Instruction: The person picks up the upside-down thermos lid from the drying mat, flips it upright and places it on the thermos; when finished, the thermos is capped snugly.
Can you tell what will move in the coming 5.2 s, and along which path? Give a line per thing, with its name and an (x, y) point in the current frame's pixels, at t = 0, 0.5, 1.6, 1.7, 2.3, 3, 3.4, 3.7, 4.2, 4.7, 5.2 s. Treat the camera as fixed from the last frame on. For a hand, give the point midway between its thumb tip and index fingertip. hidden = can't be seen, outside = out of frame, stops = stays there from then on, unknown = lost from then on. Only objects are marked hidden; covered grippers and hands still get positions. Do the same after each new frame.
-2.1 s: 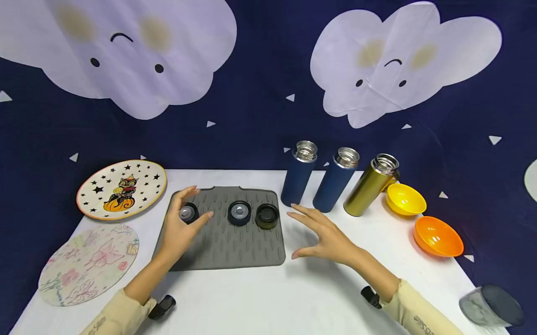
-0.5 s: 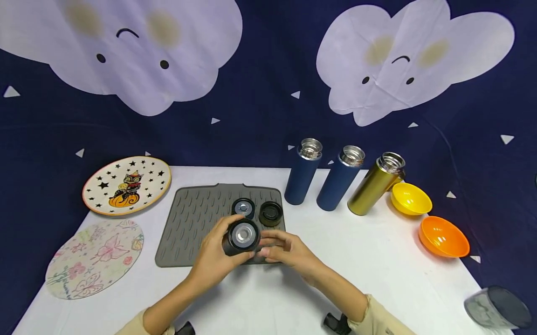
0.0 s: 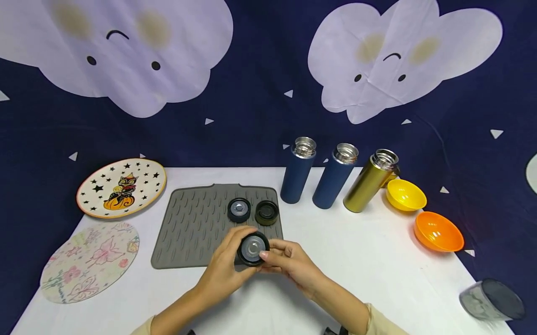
blue lid with steel top: (253, 248) (262, 243) (262, 257) (261, 257) (280, 152) (302, 147) (318, 186) (318, 189) stops
blue thermos bottle: (297, 172) (297, 172) (297, 172) (297, 172) (298, 173) (300, 194) (305, 223) stops
left hand: (260, 249) (258, 241) (275, 258) (274, 257) (287, 154) (309, 146) (327, 186) (328, 192) (324, 185) (319, 187) (321, 189)
right hand: (258, 250) (267, 250) (272, 266) (272, 264) (300, 170) (300, 176) (306, 207) stops

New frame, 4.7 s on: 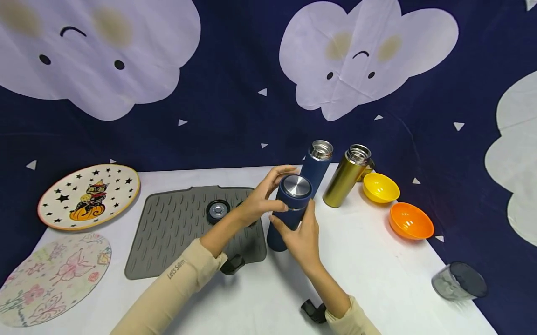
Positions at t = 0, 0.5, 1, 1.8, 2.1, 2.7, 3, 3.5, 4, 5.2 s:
blue lid with steel top: (294, 189) (294, 190) (293, 189) (295, 190) (295, 191) (294, 192) (296, 190) (294, 191) (295, 187) (280, 145)
blue thermos bottle: (284, 221) (283, 222) (283, 221) (284, 223) (284, 223) (284, 222) (285, 223) (284, 221) (284, 218) (274, 176)
left hand: (295, 185) (297, 187) (301, 188) (303, 188) (302, 187) (300, 189) (307, 192) (301, 206) (280, 194) (217, 206)
right hand: (284, 207) (285, 207) (285, 208) (286, 209) (286, 210) (286, 209) (287, 211) (284, 208) (286, 203) (280, 167)

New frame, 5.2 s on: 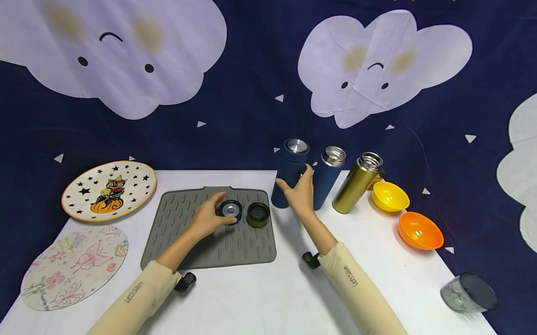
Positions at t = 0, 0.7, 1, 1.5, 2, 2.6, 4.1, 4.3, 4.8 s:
blue lid with dark printed top: (230, 211) (226, 210) (234, 220) (245, 238) (248, 243) (259, 243) (269, 215) (274, 197) (270, 190)
blue thermos bottle: (288, 179) (297, 164) stops
left hand: (230, 205) (229, 210) (238, 220) (251, 240) (256, 242) (254, 243) (278, 218) (282, 200) (279, 193)
right hand: (293, 170) (283, 214) (267, 227) (256, 242) (258, 247) (268, 248) (314, 190) (327, 173) (323, 173)

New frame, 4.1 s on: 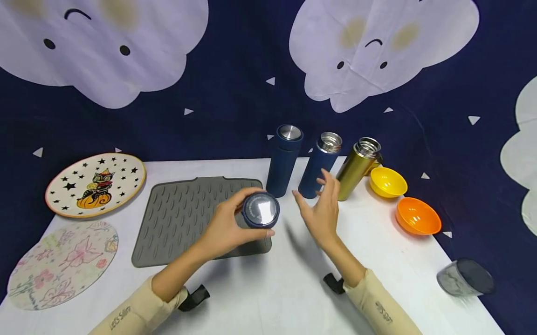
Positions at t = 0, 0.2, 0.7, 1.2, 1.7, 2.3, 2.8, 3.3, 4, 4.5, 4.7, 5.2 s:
blue lid with dark printed top: (260, 210) (265, 191) (260, 184) (259, 185) (286, 179) (304, 181) stops
blue thermos bottle: (319, 167) (319, 166) (316, 173) (293, 207) (294, 211) stops
left hand: (270, 213) (274, 194) (270, 186) (269, 188) (296, 182) (311, 181) (311, 184) (310, 181) (313, 181) (312, 180) (312, 176) (308, 176)
right hand: (308, 180) (322, 162) (319, 162) (295, 193) (294, 199) stops

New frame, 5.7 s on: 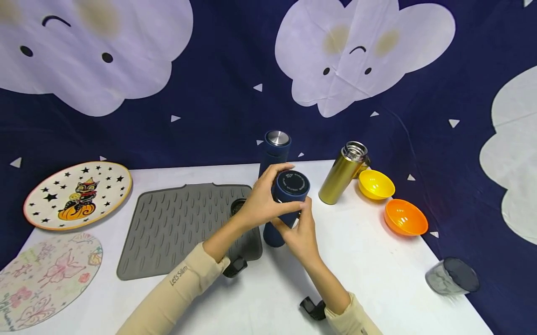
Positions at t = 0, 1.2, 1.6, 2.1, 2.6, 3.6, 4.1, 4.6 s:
left hand: (297, 182) (295, 183) (300, 187) (297, 184) (299, 184) (301, 186) (302, 194) (300, 198)

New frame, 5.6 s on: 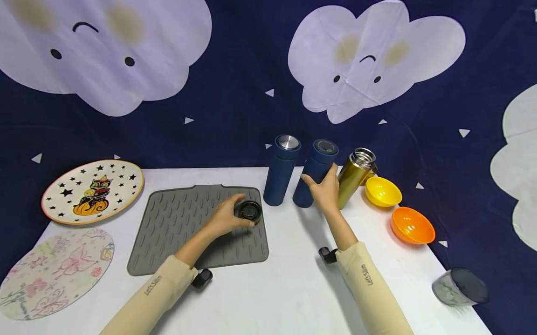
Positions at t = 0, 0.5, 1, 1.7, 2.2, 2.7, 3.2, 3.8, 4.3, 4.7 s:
gold thermos lid: (248, 212) (250, 212) (258, 238) (261, 241) (250, 248) (250, 249) (251, 227) (260, 215) (289, 196) (309, 188)
gold thermos bottle: (352, 178) (352, 178) (352, 178) (352, 178) (352, 178) (352, 178) (348, 179) (345, 188) (302, 228) (300, 231)
left hand: (249, 209) (254, 215) (263, 241) (257, 244) (262, 253) (264, 254) (260, 232) (267, 219) (295, 202) (313, 195)
right hand: (317, 168) (293, 217) (263, 243) (268, 249) (265, 255) (268, 247) (362, 166) (346, 177) (301, 218) (298, 222)

